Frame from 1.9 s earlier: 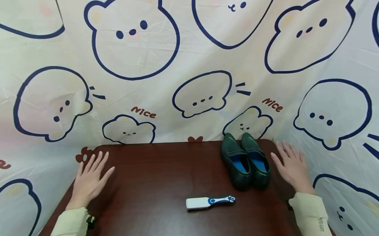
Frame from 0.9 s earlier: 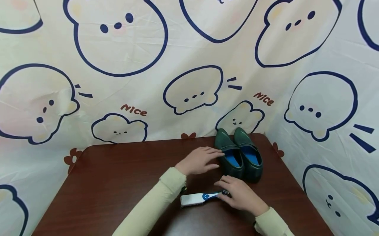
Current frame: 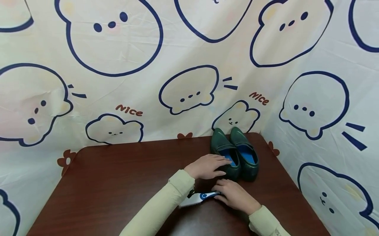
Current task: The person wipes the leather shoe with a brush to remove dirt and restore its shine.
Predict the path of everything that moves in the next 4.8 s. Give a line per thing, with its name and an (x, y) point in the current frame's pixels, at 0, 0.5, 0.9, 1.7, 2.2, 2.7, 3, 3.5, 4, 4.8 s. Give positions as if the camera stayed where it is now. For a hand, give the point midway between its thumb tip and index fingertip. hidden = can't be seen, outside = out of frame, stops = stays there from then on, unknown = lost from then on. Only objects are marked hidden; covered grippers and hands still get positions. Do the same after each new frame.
white and blue shoe brush: (202, 197) (213, 196) (222, 193) (230, 192) stops
green leather loafer: (224, 152) (224, 152) (224, 152) (224, 152) (224, 152) (226, 152) (224, 152) (215, 154) (201, 155) (178, 158)
left hand: (224, 168) (206, 168) (196, 195) (207, 192) (231, 168) (232, 171) (227, 172) (205, 170) (182, 167) (153, 162)
right hand: (210, 195) (222, 194) (230, 191) (237, 189) stops

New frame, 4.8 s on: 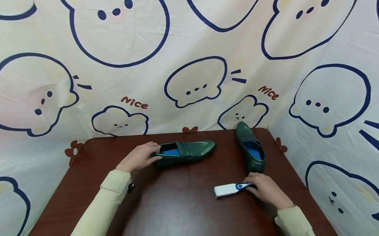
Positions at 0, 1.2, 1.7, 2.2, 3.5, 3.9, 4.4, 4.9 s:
white and blue shoe brush: (237, 188) (237, 189) (237, 188) (234, 182) (249, 158) (246, 154) (240, 151) (206, 150)
right hand: (241, 188) (238, 192) (238, 192) (233, 186) (244, 166) (239, 162) (234, 159) (202, 158)

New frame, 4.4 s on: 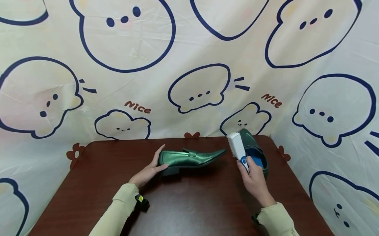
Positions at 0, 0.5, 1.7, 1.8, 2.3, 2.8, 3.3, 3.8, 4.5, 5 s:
white and blue shoe brush: (242, 158) (209, 156) (172, 167) (176, 166) (189, 162) (168, 169) (187, 164) (178, 168) (181, 166) (191, 162)
left hand: (163, 155) (164, 159) stops
right hand: (236, 166) (204, 164) (171, 173) (175, 171) (187, 168) (167, 174) (184, 170) (177, 173) (180, 171) (189, 168)

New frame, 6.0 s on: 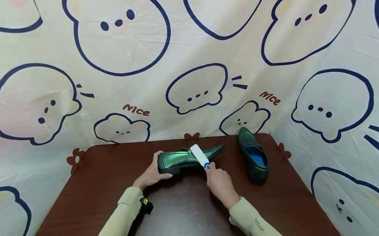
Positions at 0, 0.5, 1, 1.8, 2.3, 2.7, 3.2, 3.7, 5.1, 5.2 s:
white and blue shoe brush: (205, 164) (204, 163) (202, 167) (207, 165) (206, 167) (216, 161) (211, 164) (225, 157) (218, 161) (214, 164)
right hand: (204, 171) (203, 171) (203, 174) (207, 172) (207, 173) (215, 168) (210, 171) (223, 163) (217, 169) (214, 171)

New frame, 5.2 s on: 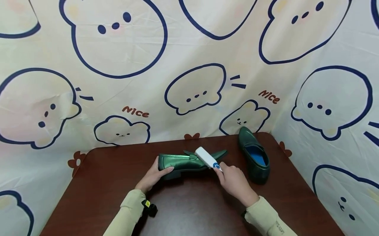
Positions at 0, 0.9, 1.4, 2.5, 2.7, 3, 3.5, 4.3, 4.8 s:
white and blue shoe brush: (214, 164) (229, 156) (222, 159) (227, 167) (230, 164) (215, 169) (212, 170) (216, 169) (223, 167)
left hand: (163, 160) (164, 159) (164, 159) (170, 166) stops
right hand: (214, 172) (228, 163) (220, 167) (225, 175) (228, 172) (214, 176) (211, 178) (216, 177) (221, 175)

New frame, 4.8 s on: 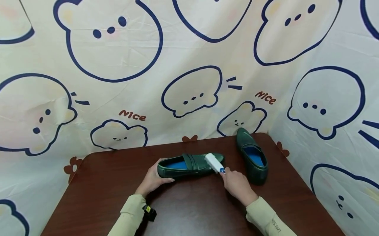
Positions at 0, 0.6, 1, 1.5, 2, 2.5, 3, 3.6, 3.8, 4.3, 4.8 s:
white and blue shoe brush: (221, 169) (230, 165) (209, 165) (210, 164) (225, 162) (201, 163) (224, 162) (203, 163) (205, 164) (226, 162) (222, 162)
right hand: (219, 176) (228, 172) (208, 172) (208, 171) (222, 169) (200, 170) (221, 170) (201, 170) (204, 170) (223, 169) (220, 169)

